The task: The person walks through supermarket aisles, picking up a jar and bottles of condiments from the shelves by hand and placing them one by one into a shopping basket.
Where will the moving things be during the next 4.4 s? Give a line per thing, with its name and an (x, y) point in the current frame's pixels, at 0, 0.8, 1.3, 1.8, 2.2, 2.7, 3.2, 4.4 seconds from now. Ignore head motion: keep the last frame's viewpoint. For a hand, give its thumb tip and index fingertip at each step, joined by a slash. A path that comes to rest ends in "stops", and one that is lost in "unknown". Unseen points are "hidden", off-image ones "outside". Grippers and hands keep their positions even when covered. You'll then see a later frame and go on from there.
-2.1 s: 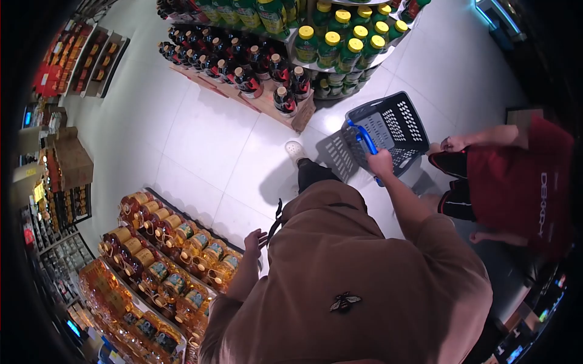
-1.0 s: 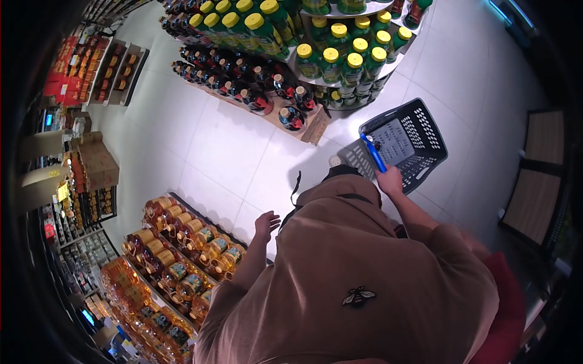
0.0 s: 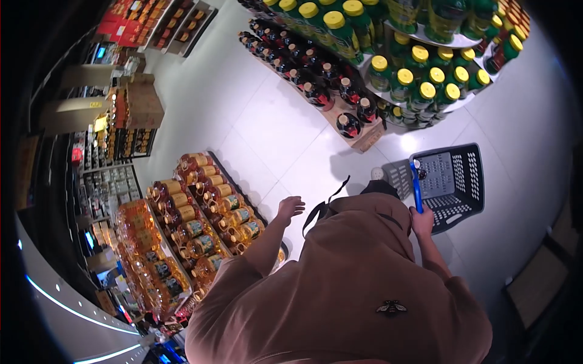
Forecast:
gray shopping basket with blue handle: (445, 186) (435, 181) (395, 185) (352, 185) (353, 175) (336, 159) (308, 144) (257, 111)
left hand: (298, 199)/(301, 197) (275, 187)/(278, 185) (247, 184)/(252, 182) (241, 178)/(245, 178) (228, 141)/(232, 143) (231, 99)/(235, 100) (228, 86)/(232, 88) (197, 73)/(201, 74)
right hand: (412, 208)/(415, 212) (406, 211)/(409, 213) (380, 225)/(382, 225) (327, 221)/(334, 221) (325, 207)/(330, 212) (304, 181)/(304, 185) (282, 158)/(281, 163) (233, 115)/(234, 119)

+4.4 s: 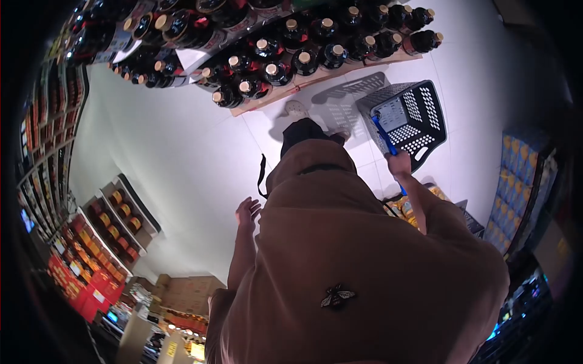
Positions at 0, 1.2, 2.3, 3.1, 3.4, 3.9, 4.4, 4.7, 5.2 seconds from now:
gray shopping basket with blue handle: (405, 121) (385, 128) (312, 150) (260, 154) (224, 161) (204, 160) stops
left hand: (248, 201)/(250, 197) (190, 190)/(194, 186) (137, 182)/(142, 180) (97, 136)/(101, 133) (92, 142)/(95, 141) (79, 126)/(83, 123) (77, 129)/(80, 127) (71, 118)/(76, 115) (70, 117)/(74, 115)
right hand: (388, 155)/(390, 158) (356, 161)/(358, 166) (245, 189)/(249, 194) (186, 182)/(192, 188) (145, 176)/(154, 179) (127, 167)/(136, 172) unknown

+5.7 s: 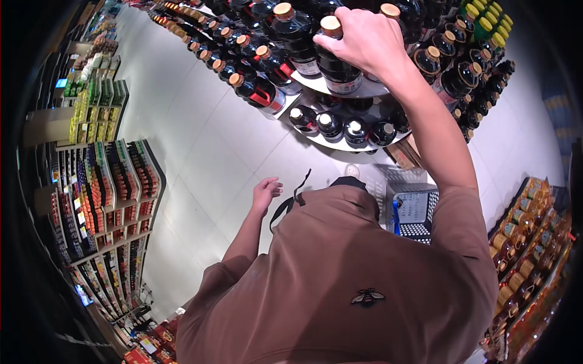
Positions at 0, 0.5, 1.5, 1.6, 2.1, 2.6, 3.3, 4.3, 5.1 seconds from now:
large soy sauce bottle with red handle and pale blue label: (339, 62) (328, 65) (338, 214) (340, 216) (347, 226) (337, 223) (338, 226) (335, 243) (309, 232)
left hand: (275, 183)/(277, 179) (268, 178)/(272, 169) (250, 259)/(296, 260) (252, 262)/(298, 263) (256, 282)/(309, 280) (253, 268)/(298, 294) (252, 289)/(293, 276) (235, 280)/(286, 287) (227, 282)/(260, 274)
right hand: (326, 40)/(342, 20) (268, 66)/(298, 42) (296, 222)/(325, 223) (301, 225)/(329, 226) (323, 255)/(350, 250) (328, 238)/(365, 236) (302, 252)/(330, 241) (307, 277)/(302, 276) (223, 242)/(223, 244)

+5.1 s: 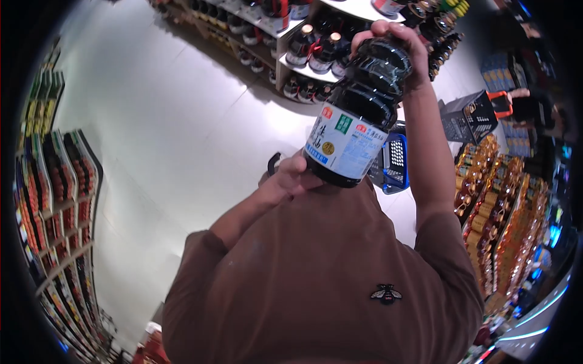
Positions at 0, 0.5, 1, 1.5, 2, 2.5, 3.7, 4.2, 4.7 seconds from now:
large soy sauce bottle with red handle and pale blue label: (359, 113) (308, 109) (322, 93) (368, 71) (409, 82) (391, 102) (424, 105) (461, 137) (394, 157)
left hand: (300, 163)/(342, 143) (262, 162)/(325, 137) (270, 143)/(334, 127) (315, 90)/(368, 102) (406, 121)/(382, 83) (374, 163)/(355, 94) (371, 87)/(404, 119) (425, 134)/(419, 122) (414, 143)/(407, 139)
right hand: (394, 26)/(383, 34) (319, 6)/(306, 18) (326, 3)/(321, 14) (382, 11)/(374, 14) (430, 46)/(423, 44) (431, 51)/(422, 43) (469, 94)/(453, 80) (467, 141)/(466, 140) (397, 155)/(399, 159)

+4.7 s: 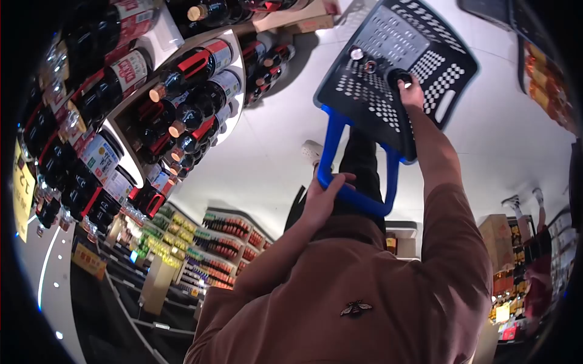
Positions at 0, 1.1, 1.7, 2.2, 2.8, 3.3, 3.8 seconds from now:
gray shopping basket with blue handle: (395, 77) (346, 157) (298, 214) (259, 223) (224, 204) (225, 218) (209, 230)
left hand: (341, 176)/(336, 162) (275, 211)/(275, 196) (277, 248)/(280, 245) (229, 234)/(232, 230) (212, 229)/(214, 227) (209, 226)/(210, 223) (165, 226)/(166, 222)
right hand: (399, 79)/(411, 73) (338, 171)/(350, 168) (316, 200)/(326, 201) (274, 220)/(282, 220) (247, 213)/(257, 213) (229, 216)/(239, 215) (211, 222)/(218, 220)

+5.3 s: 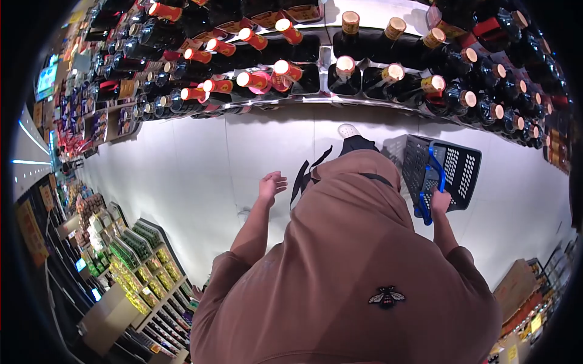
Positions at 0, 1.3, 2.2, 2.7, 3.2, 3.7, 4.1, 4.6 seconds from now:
gray shopping basket with blue handle: (441, 175) (369, 197) (347, 185) (348, 176) (303, 197) (269, 211) (250, 206) (248, 188)
left hand: (278, 176)/(280, 172) (234, 207)/(238, 205) (210, 169)/(214, 166) (206, 165)/(211, 162) (196, 191)/(200, 189) (198, 218)/(202, 218) (184, 206)/(188, 204) (170, 191)/(174, 191)
right hand: (433, 188)/(433, 194) (355, 200)/(361, 202) (306, 198)/(312, 203) (303, 185)/(309, 192) (292, 196)/(293, 204) (261, 201)/(261, 207) (241, 197)/(242, 202) (239, 193)/(240, 197)

